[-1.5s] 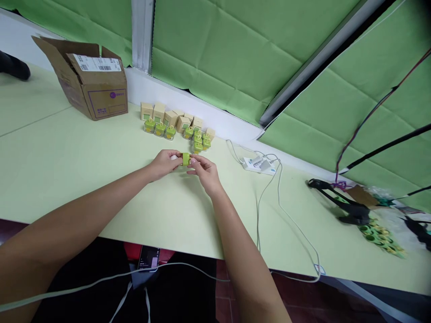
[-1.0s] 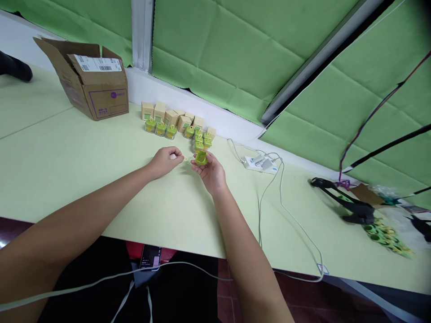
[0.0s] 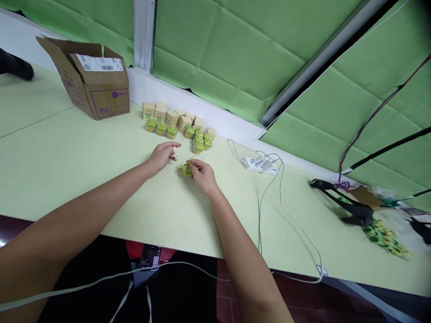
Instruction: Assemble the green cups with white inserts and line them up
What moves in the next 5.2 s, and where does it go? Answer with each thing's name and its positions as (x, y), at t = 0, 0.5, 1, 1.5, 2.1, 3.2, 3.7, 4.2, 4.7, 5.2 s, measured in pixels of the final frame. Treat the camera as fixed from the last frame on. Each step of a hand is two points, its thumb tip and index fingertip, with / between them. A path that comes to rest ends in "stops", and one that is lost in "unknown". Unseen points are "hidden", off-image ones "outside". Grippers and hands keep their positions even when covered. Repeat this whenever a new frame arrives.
small yellow loop stem: (178, 167) (178, 168) (177, 168) (183, 164) (187, 157) (191, 157) (187, 163) stops
left hand: (174, 153)/(181, 147) (179, 154)/(176, 144) (181, 157)/(178, 152) (179, 168)/(184, 170) (184, 156)/(185, 155) (186, 161)/(190, 160) (187, 166)/(192, 165) stops
right hand: (189, 165)/(185, 163) (187, 170)/(184, 171) (198, 161)/(194, 159) (188, 166)/(183, 169) (191, 162)/(188, 159) (196, 156)/(197, 160) (148, 291)/(148, 264) (146, 294)/(146, 266) (148, 288)/(149, 264) (148, 289)/(147, 265)

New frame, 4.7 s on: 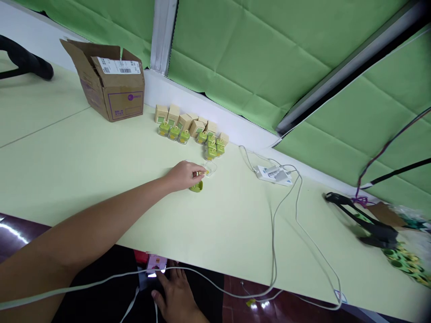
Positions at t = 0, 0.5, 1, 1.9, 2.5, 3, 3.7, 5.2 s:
right hand: (154, 295)/(155, 270) (154, 296)/(153, 271) (153, 297)/(153, 274) (154, 298)/(153, 273) (157, 289)/(157, 266) (153, 291)/(152, 271) (157, 284)/(157, 261) (159, 269)/(161, 253)

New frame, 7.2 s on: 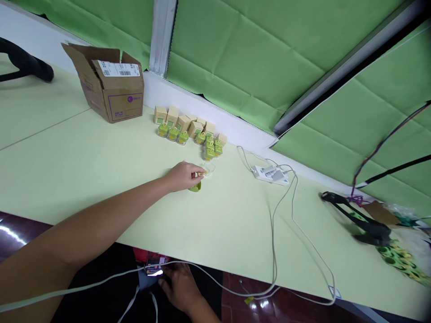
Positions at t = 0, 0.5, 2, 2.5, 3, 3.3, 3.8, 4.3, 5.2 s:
green cup lid: (195, 186) (195, 186) (198, 182) (198, 181) (199, 180) (200, 171) (202, 173) (202, 176) (202, 177)
left hand: (201, 177)/(204, 176) (201, 176)/(205, 175) (203, 190)/(204, 183) (203, 190)/(204, 184) (199, 188)/(204, 179) (200, 175)/(206, 167) (202, 178)/(207, 171) stops
right hand: (160, 283)/(159, 267) (164, 292)/(161, 300) unknown

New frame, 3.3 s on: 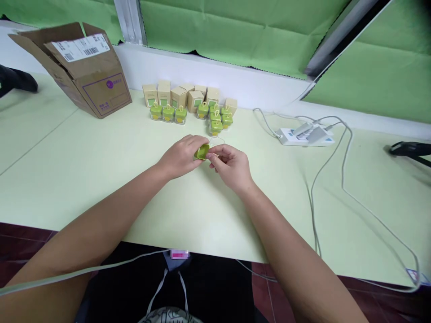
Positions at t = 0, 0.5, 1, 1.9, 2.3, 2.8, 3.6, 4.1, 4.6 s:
green cup lid: (202, 152) (204, 153) (205, 158) (204, 158) (204, 156) (204, 158) (213, 159) (210, 160) (210, 160)
left hand: (204, 156)/(209, 146) (207, 159)/(211, 149) (204, 161)/(216, 153) (207, 159)/(217, 152) (204, 157)/(214, 149) (206, 159)/(217, 152) (209, 162)/(221, 151) (213, 164)/(223, 152) (209, 163)/(221, 154)

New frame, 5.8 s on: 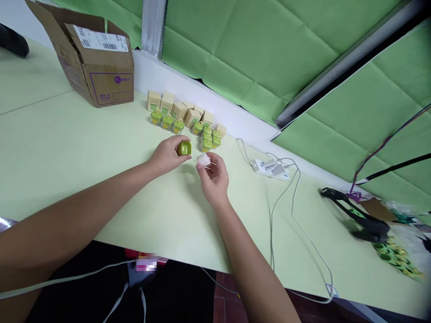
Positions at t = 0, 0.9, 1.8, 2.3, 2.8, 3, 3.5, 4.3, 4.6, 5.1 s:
green cup lid: (185, 148) (192, 163) (190, 165) (197, 157) (199, 156) (200, 157) (200, 156) (200, 158) (200, 157) (192, 150)
white insert: (203, 160) (200, 162) (197, 165) (202, 162) (203, 162) (204, 163) (204, 160) (204, 162) (205, 161) (194, 156)
small yellow loop stem: hidden hidden hidden (190, 152) (190, 154) (191, 153) (191, 153) (192, 155) (191, 153) (186, 144)
left hand: (190, 157)/(190, 142) (191, 162)/(200, 158) (196, 170)/(197, 163) (202, 167)/(198, 151) (202, 158)/(202, 153) (202, 158)/(202, 153) (202, 156)/(202, 156) (201, 159)/(203, 157) (202, 156)/(201, 151) (200, 152)/(193, 146)
right hand: (198, 165)/(205, 155) (196, 166)/(201, 156) (196, 166)/(199, 163) (205, 161)/(206, 159) (203, 162)/(205, 159) (205, 161)/(204, 157) (205, 160)/(206, 157) (204, 163)/(208, 161) (210, 159)/(212, 157) (198, 164)/(204, 157)

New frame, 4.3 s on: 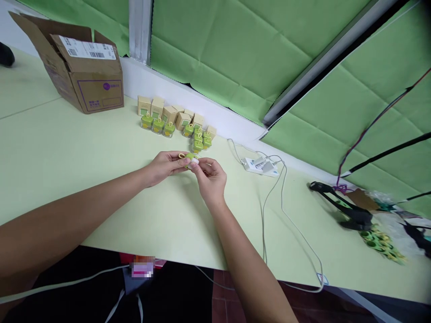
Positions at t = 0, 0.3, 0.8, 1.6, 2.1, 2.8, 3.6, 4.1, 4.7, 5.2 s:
green cup lid: (190, 159) (190, 158) (182, 152) (185, 166) (184, 168) (174, 158) (161, 133) stops
white insert: (194, 162) (194, 162) (184, 158) hidden hidden hidden hidden hidden hidden hidden
clear plastic cup: hidden hidden (193, 163) (186, 173) (186, 174) (172, 163) (160, 139) stops
small yellow loop stem: (182, 156) (181, 154) (176, 146) (187, 164) (186, 166) (176, 155) hidden hidden hidden hidden
left hand: (190, 159)/(193, 158) (191, 157)/(191, 153) (189, 153)/(184, 148) (190, 174)/(190, 161) (189, 175)/(190, 164) (142, 121)/(142, 132) (142, 121)/(144, 132) (145, 122)/(145, 131) stops
right hand: (193, 163)/(198, 162) (199, 159)/(202, 157) (189, 166)/(196, 159) (182, 178)/(186, 162) (182, 178)/(188, 161) (172, 164)/(174, 154) (160, 140)/(163, 131) (166, 131)/(165, 132) stops

